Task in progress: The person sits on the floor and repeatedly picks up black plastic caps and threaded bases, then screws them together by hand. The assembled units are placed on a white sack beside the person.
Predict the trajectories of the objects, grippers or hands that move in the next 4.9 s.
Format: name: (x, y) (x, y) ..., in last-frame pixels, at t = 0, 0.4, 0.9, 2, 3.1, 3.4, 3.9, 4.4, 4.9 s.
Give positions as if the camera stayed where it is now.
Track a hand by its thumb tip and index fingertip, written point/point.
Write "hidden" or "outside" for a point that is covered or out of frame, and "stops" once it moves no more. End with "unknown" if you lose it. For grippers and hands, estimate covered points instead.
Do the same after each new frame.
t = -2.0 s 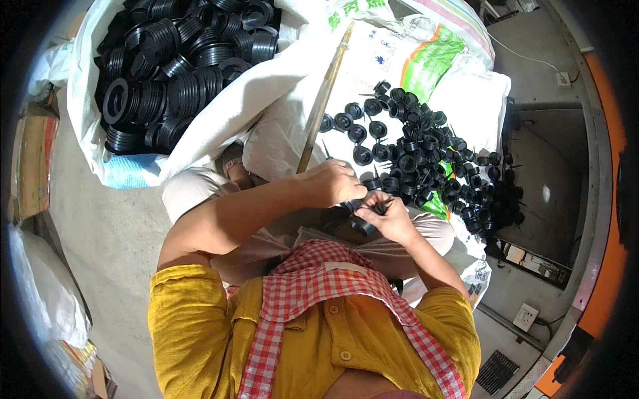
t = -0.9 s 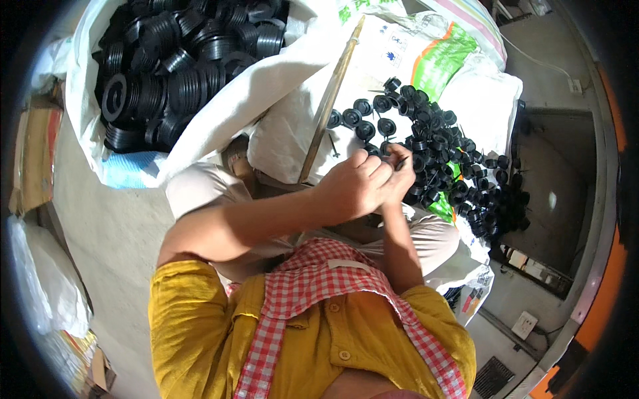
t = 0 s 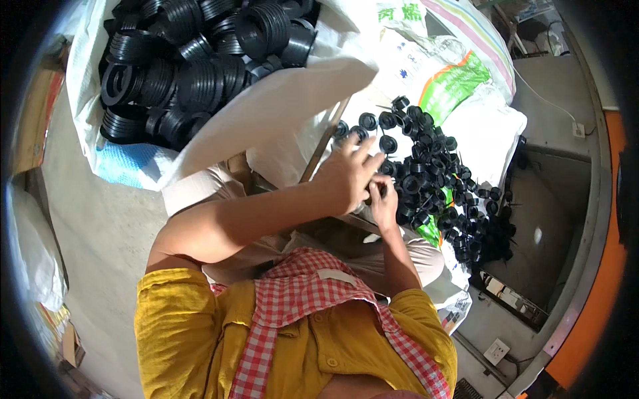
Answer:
black threaded base: hidden (362, 210) (385, 189) (155, 104) stops
black plastic cap: hidden (373, 238) (395, 257) (152, 113) stops
black threaded base: hidden hidden hidden hidden (363, 217) (368, 184) (379, 201) (251, 14) (277, 15)
black plastic cap: hidden hidden hidden hidden (368, 255) (392, 302) hidden hidden hidden
bunch of black plastic sprues: (382, 189) (383, 222) (408, 230) hidden (384, 219) (397, 268) (407, 203) (404, 169) (388, 177)
left hand: (363, 189)/(377, 155) (359, 214)/(366, 207) (389, 194)/(392, 190) (393, 207)/(403, 198) (366, 216)/(366, 203) (365, 203)/(375, 195) (366, 213)/(390, 194) (292, 4)/outside (356, 195)/(364, 166)
right hand: (374, 182)/(374, 179) (362, 224)/(372, 214) (424, 228)/(409, 229) (360, 147)/(360, 146) (369, 229)/(366, 226) (395, 294)/(383, 288) (392, 185)/(400, 183) (395, 169)/(401, 166) (378, 173)/(380, 173)

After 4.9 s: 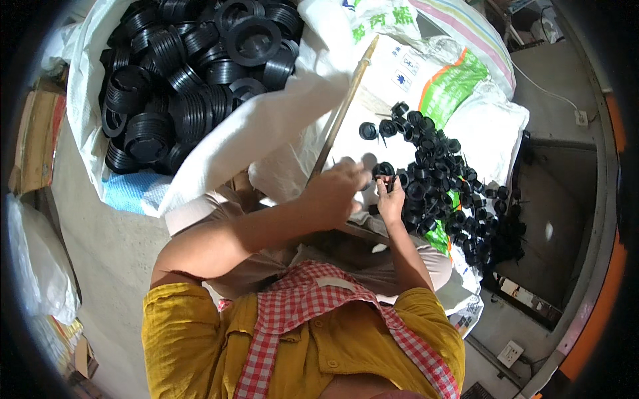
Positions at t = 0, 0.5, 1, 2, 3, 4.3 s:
black threaded base: hidden (356, 216) (375, 176) (166, 44) hidden hidden
black plastic cap: (384, 172) (388, 216) (390, 276) hidden hidden hidden
black threaded base: hidden hidden hidden hidden (350, 202) (372, 199)
bunch of black plastic sprues: (389, 185) (382, 230) (413, 240) (394, 152) (400, 246) (419, 213)
left hand: (354, 206)/(360, 176) (356, 226)/(358, 216) (383, 186)/(389, 163) (233, 49)/outside (361, 209)/(362, 201) (386, 202)/(393, 191)
right hand: (379, 181)/(382, 181) (370, 225)/(376, 225) (399, 253)/(391, 246) (385, 151)/(390, 150) (372, 249)/(383, 230) (400, 197)/(410, 197)

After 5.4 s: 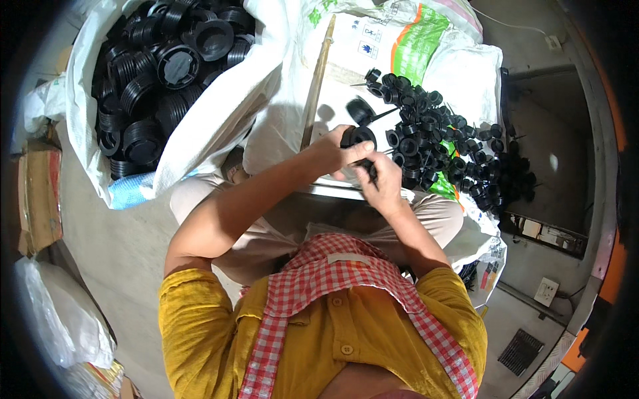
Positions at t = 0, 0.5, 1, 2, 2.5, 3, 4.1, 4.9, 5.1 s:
bamboo stick: (316, 88) (316, 88) (316, 88) (316, 88) (316, 88) (316, 88) (316, 88) (316, 88) (313, 73)
black threaded base: (357, 142) (343, 176) (371, 201) (306, 123) hidden hidden hidden hidden hidden
black plastic cap: (359, 111) (372, 177) (381, 240) hidden hidden hidden hidden hidden hidden
bunch of black plastic sprues: (368, 170) (377, 182) (384, 195) (457, 200) hidden hidden hidden hidden hidden
pile of black plastic caps: (424, 135) (424, 135) (424, 135) (424, 135) (424, 135) (431, 134) (403, 133) (411, 147) (409, 140)
left hand: (366, 142)/(354, 129) (341, 176)/(345, 171) (353, 203)/(362, 197) (305, 127)/(316, 104) (85, 68)/(63, 42) (328, 188)/(339, 171) (316, 192)/(327, 172) (299, 177)/(308, 159) (288, 170)/(285, 154)
right hand: (358, 164)/(365, 148) (363, 187)/(368, 172) (369, 213)/(358, 222) (458, 198)/(464, 193) (491, 254)/(507, 260) (426, 127)/(433, 122) (358, 123)/(356, 103) (481, 191)/(500, 200) (465, 185)/(477, 187)

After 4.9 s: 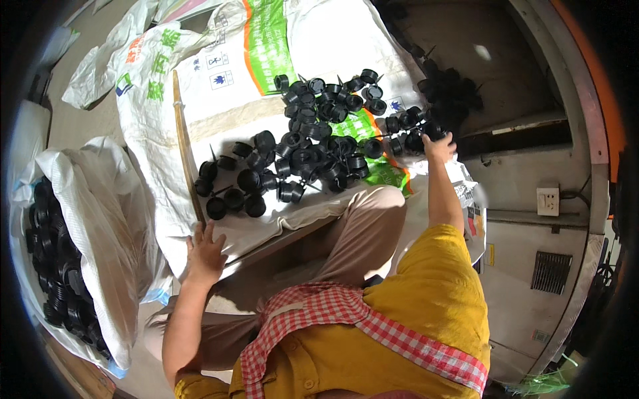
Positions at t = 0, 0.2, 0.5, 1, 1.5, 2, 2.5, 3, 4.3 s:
bamboo stick: (186, 155) (179, 153) (165, 158) (147, 225) stops
pile of black plastic caps: (319, 145) (315, 138) (302, 141) (259, 169) stops
black threaded base: hidden hidden hidden hidden (247, 239) (276, 259) (263, 261) (120, 286) hidden
black plastic cap: hidden hidden hidden hidden (266, 221) (271, 249) (277, 277) hidden hidden
left hand: (225, 257)/(222, 236) (215, 254)/(206, 241) (196, 242)/(180, 233) (221, 220)/(213, 214) (250, 245)/(257, 220) (270, 261)/(271, 250) (260, 258)/(274, 248) (154, 305)/(141, 295) (252, 262)/(257, 237)
right hand: (422, 136)/(448, 133) (402, 140)/(416, 133) (344, 145)/(339, 142) (330, 158)/(328, 147) (280, 251)/(274, 225) (289, 256)/(287, 252) (268, 242)/(268, 245) (314, 174)/(311, 159) (273, 260)/(264, 252)

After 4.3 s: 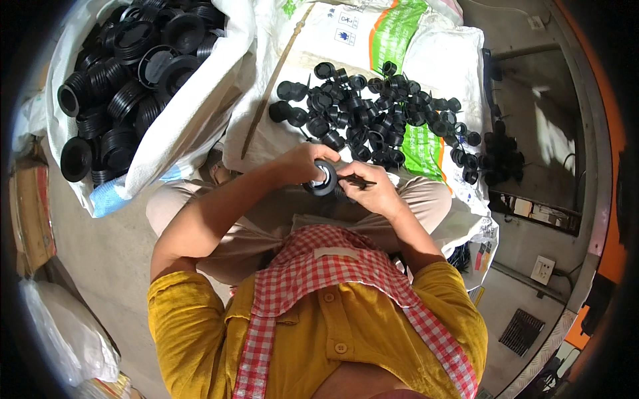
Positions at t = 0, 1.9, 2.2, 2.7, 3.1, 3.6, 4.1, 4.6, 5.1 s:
black threaded base: hidden (323, 145) (324, 188) (341, 198) (315, 135) (342, 148) hidden hidden hidden
black plastic cap: hidden (322, 107) (348, 169) (373, 225) (382, 237) hidden hidden hidden hidden
bunch of black plastic sprues: (357, 181) hidden (353, 191) (363, 185) (382, 193) (359, 132) hidden hidden hidden
left hand: (323, 177)/(336, 160) (334, 148)/(329, 137) (323, 193)/(329, 184) (338, 194)/(343, 187) (323, 152)/(327, 132) (337, 168)/(355, 152) (186, 49)/(144, 8) (312, 153)/(310, 143) (323, 135)/(324, 117)
right hand: (342, 184)/(340, 173) (348, 148)/(346, 147) (354, 188)/(345, 177) (353, 207)/(350, 211) (382, 206)/(377, 214) (360, 136)/(358, 123) (352, 147)/(358, 148) (343, 152)/(345, 142) (361, 133)/(355, 128)

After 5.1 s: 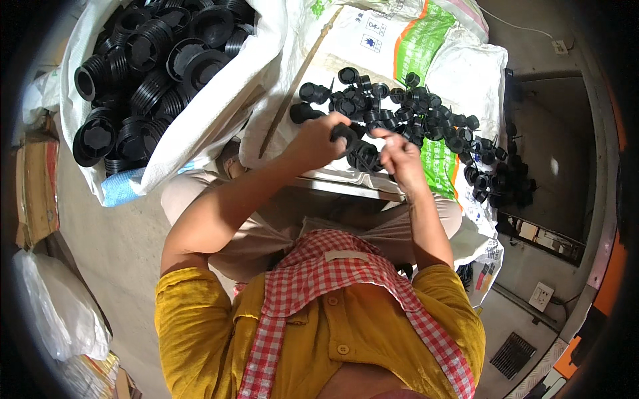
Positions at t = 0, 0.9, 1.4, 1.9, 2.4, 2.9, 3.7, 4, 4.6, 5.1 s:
black threaded base: (343, 139) (319, 138) (345, 143) (199, 109) (113, 102) stops
black plastic cap: (364, 157) (398, 256) hidden hidden hidden hidden hidden hidden hidden hidden
black threaded base: hidden hidden hidden hidden (340, 165) (348, 198) (364, 176) (355, 143) (127, 75) (127, 75)
black plastic cap: hidden hidden hidden hidden (371, 163) (364, 225) hidden hidden hidden hidden
bunch of black plastic sprues: hidden (404, 216) (381, 144) (377, 161) (371, 183) (373, 194) (408, 173) (395, 144) hidden hidden
left hand: (345, 143)/(347, 126) (327, 158)/(341, 133) (351, 177)/(372, 155) (257, 64)/outside (350, 173)/(348, 164) (346, 192)/(355, 189) (366, 181)/(371, 168) (347, 176)/(376, 147) (339, 122)/(343, 81) (347, 134)/(349, 146)
right hand: (381, 145)/(376, 139) (400, 234)/(392, 233) (379, 139)/(380, 123) (359, 146)/(355, 137) (364, 177)/(365, 171) (352, 207)/(354, 200) (391, 164)/(391, 169) (377, 140)/(382, 128) (335, 137)/(338, 144) (342, 160)/(342, 160)

